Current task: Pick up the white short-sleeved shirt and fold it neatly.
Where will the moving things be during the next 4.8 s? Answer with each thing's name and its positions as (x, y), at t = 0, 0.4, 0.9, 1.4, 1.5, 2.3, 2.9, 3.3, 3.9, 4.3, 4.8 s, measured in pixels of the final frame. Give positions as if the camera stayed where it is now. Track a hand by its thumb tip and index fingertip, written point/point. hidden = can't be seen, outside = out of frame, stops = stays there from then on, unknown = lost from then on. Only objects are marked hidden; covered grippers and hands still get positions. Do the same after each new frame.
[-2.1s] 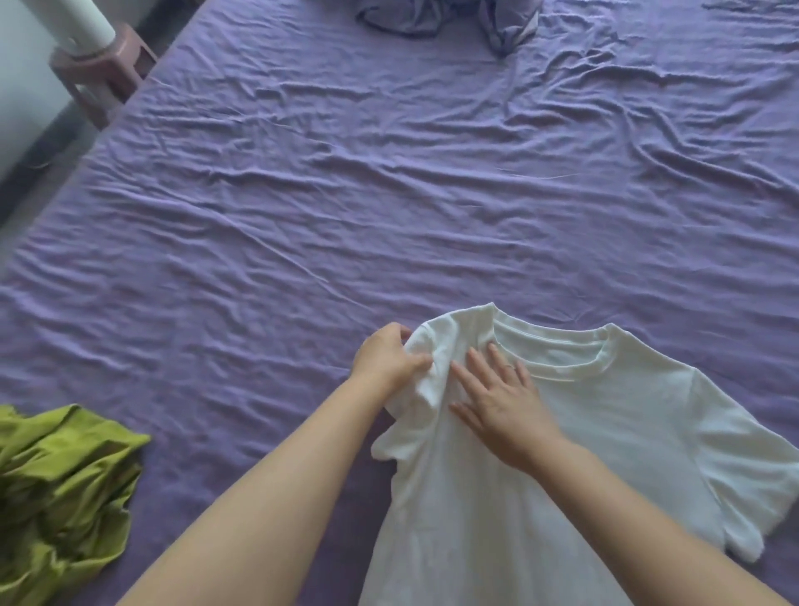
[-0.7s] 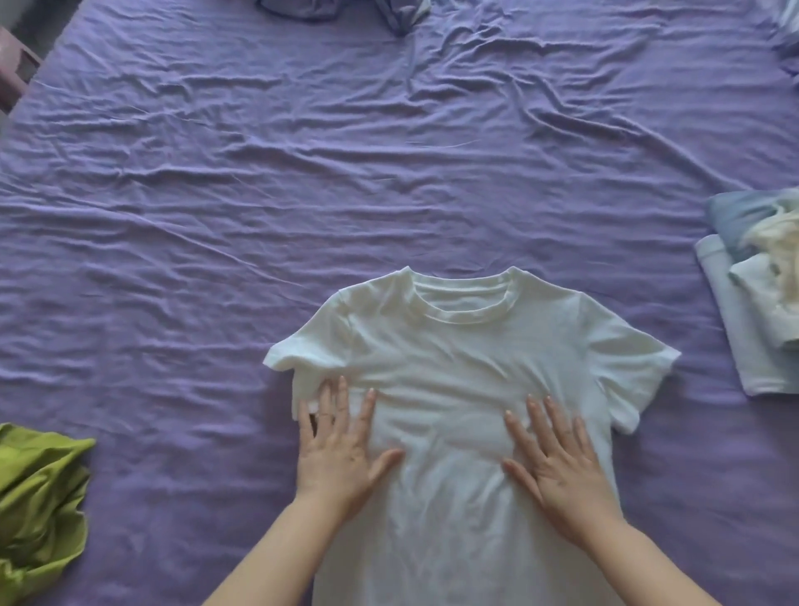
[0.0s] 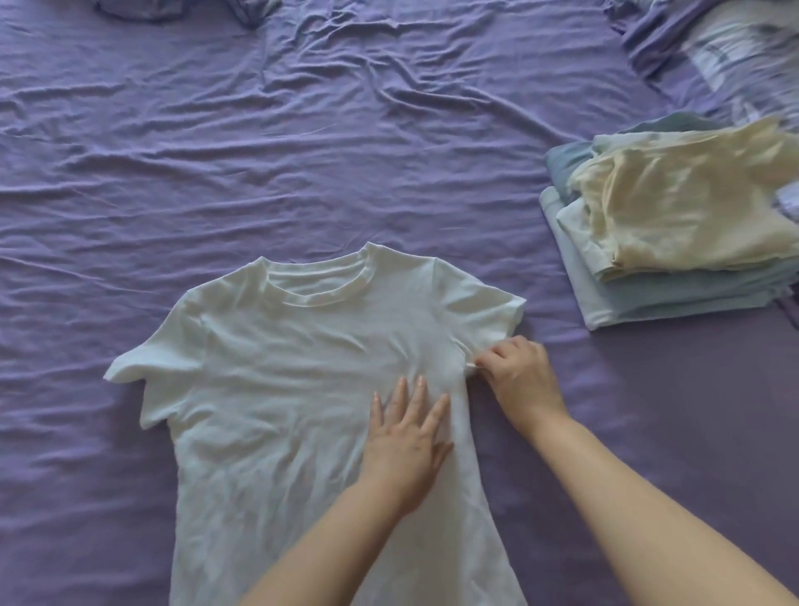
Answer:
white short-sleeved shirt: (327, 437) (336, 455) (335, 470) (337, 486) (336, 492) (337, 507) (341, 471) (342, 441) (315, 413) (295, 404) (309, 402)
left hand: (449, 434)/(443, 387) (444, 471)/(445, 415) outside/(422, 563) outside outside outside (225, 605)/(220, 543) (265, 448)/(256, 400) (158, 347)/(123, 337) (129, 335)/(117, 340) (182, 339)/(183, 312)
right hand: (492, 377)/(490, 373) (484, 439)/(468, 411) outside/(471, 563) outside outside outside (331, 565)/(311, 502) (300, 459)/(288, 407) (195, 358)/(183, 320) (182, 352)/(188, 302) (253, 362)/(261, 326)

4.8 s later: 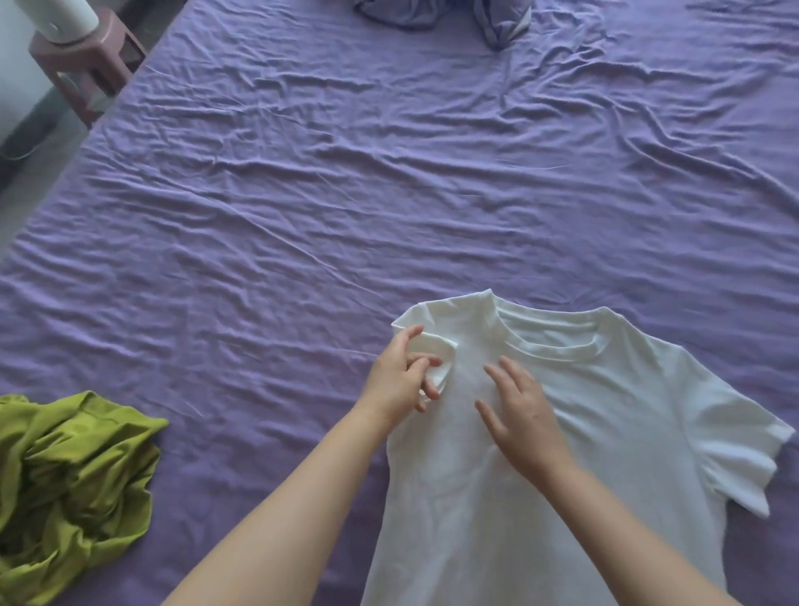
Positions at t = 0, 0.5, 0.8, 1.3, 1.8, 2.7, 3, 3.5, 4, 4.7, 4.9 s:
white short-sleeved shirt: (556, 475) (549, 484) (551, 481) (537, 497) (549, 499) (549, 516) (553, 536) (547, 546) (563, 548) (595, 471) (566, 449)
left hand: (424, 359)/(423, 330) (450, 390)/(457, 359) (483, 401)/(456, 345) (652, 495)/(645, 447) (749, 496)/(727, 478) (641, 497)/(623, 439) outside/(589, 542) outside outside (519, 436)/(527, 429) (469, 389)/(478, 394)
right hand: (479, 401)/(487, 364) (508, 447)/(507, 408) (523, 450)/(535, 396) (678, 446)/(665, 400) (761, 415)/(752, 390) (635, 459)/(638, 406) outside/(627, 586) outside outside (667, 418)/(664, 419) (645, 399)/(643, 398)

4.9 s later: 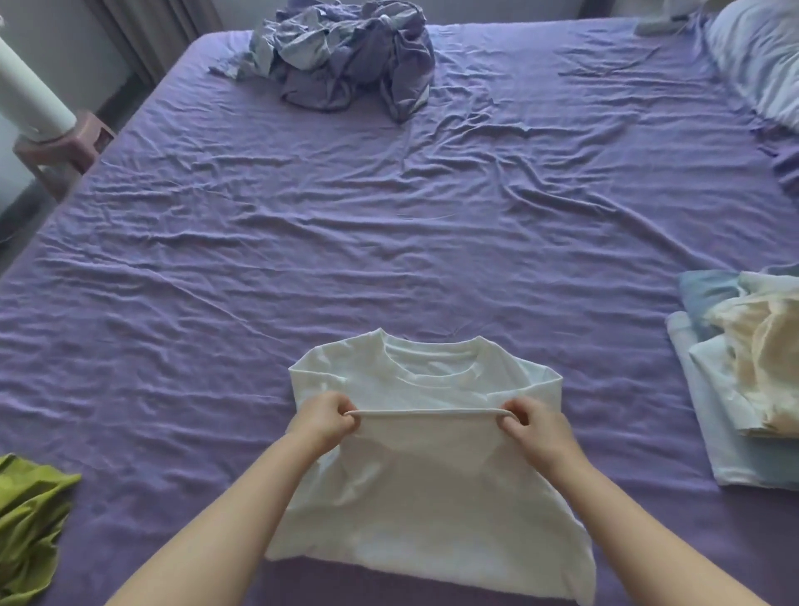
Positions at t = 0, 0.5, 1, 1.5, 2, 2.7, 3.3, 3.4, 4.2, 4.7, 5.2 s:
white short-sleeved shirt: (431, 469) (424, 444) (428, 438) (424, 442) (408, 434) (389, 437) (356, 436) (359, 436) (468, 413) outside outside
left hand: (348, 420)/(354, 424) (375, 365)/(367, 336) (325, 350)/(325, 355) (495, 471)/(486, 423) (454, 380)/(467, 397) (415, 453)/(394, 392) (302, 453)/(294, 405) (309, 445)/(290, 405) (422, 363)/(428, 364) outside outside/(769, 361)
right hand: (500, 415)/(497, 415) (474, 385)/(493, 358) (523, 368)/(522, 383) (531, 399)/(556, 402) (494, 436)/(504, 378) (411, 368)/(388, 369) (325, 355)/(310, 339) (352, 368)/(336, 332) (528, 370)/(524, 358) outside outside

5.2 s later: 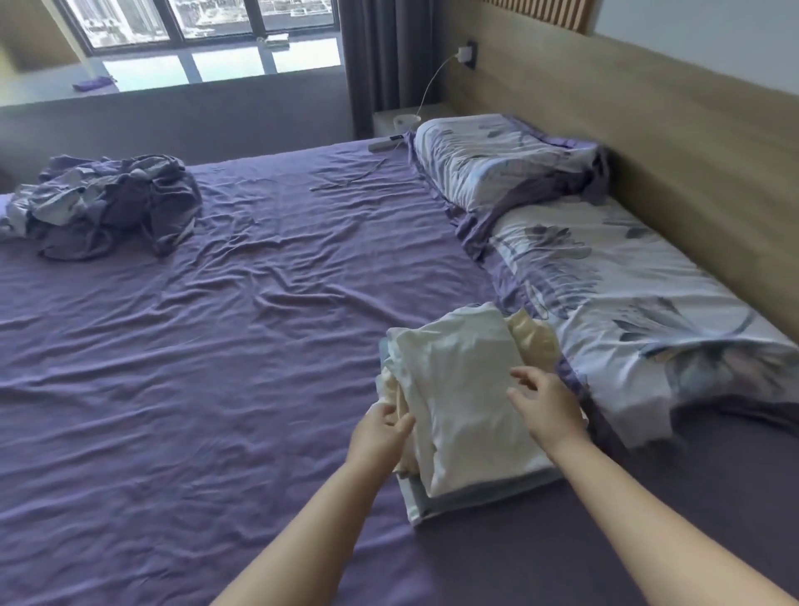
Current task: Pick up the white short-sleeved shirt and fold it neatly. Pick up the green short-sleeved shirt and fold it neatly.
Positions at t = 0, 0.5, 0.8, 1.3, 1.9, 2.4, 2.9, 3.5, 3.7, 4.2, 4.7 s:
left hand: (411, 414)/(399, 408) (339, 568)/(335, 566) outside unknown
right hand: (509, 391)/(509, 373) (378, 543)/(372, 515) outside unknown

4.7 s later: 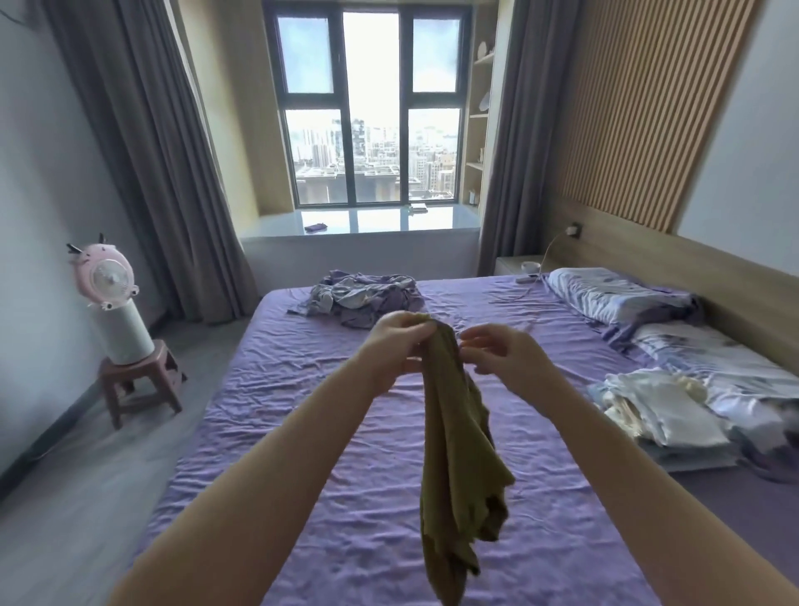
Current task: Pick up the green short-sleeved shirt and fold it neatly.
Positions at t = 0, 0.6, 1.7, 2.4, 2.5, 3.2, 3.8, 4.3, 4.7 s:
green short-sleeved shirt: (459, 456) (437, 452) (413, 467) (450, 547) (473, 558) outside (789, 465) (705, 396) (710, 379)
left hand: (435, 326)/(437, 325) (466, 370)/(453, 324) (412, 384)/(416, 378) (472, 374)/(474, 378) (516, 376)/(529, 378) outside (730, 367)/(726, 364) (658, 338)/(653, 329) (617, 309)/(613, 299)
right hand: (460, 354)/(460, 340) (462, 311)/(453, 305) (443, 326)/(444, 335) (517, 379)/(515, 359) (518, 398)/(516, 373) outside outside (787, 273)/(780, 269) (791, 267)/(787, 268)

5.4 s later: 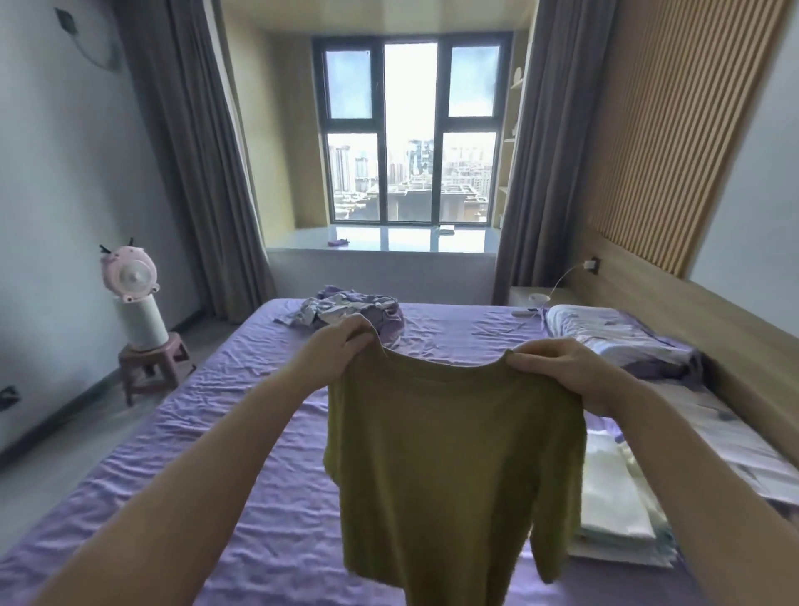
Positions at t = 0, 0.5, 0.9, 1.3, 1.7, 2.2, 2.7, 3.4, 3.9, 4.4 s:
green short-sleeved shirt: (449, 472) (411, 521) (309, 605) outside outside outside outside (349, 552) (348, 515) (347, 532)
left hand: (372, 334)/(375, 337) (324, 375)/(345, 359) (238, 398)/(226, 393) (170, 443)/(160, 434) (258, 485)/(255, 466) (279, 538)/(292, 528) (335, 603)/(343, 596) (318, 480)/(318, 477) (307, 441)/(303, 441) (317, 483)/(318, 466)
right hand: (505, 355)/(498, 360) (493, 383)/(489, 378) (444, 431)/(457, 427) (413, 500)/(427, 503) (413, 511)/(417, 513) (420, 534)/(414, 533) (433, 524)/(426, 521) (415, 486)/(413, 487) (396, 440)/(398, 441) (381, 478)/(384, 464)

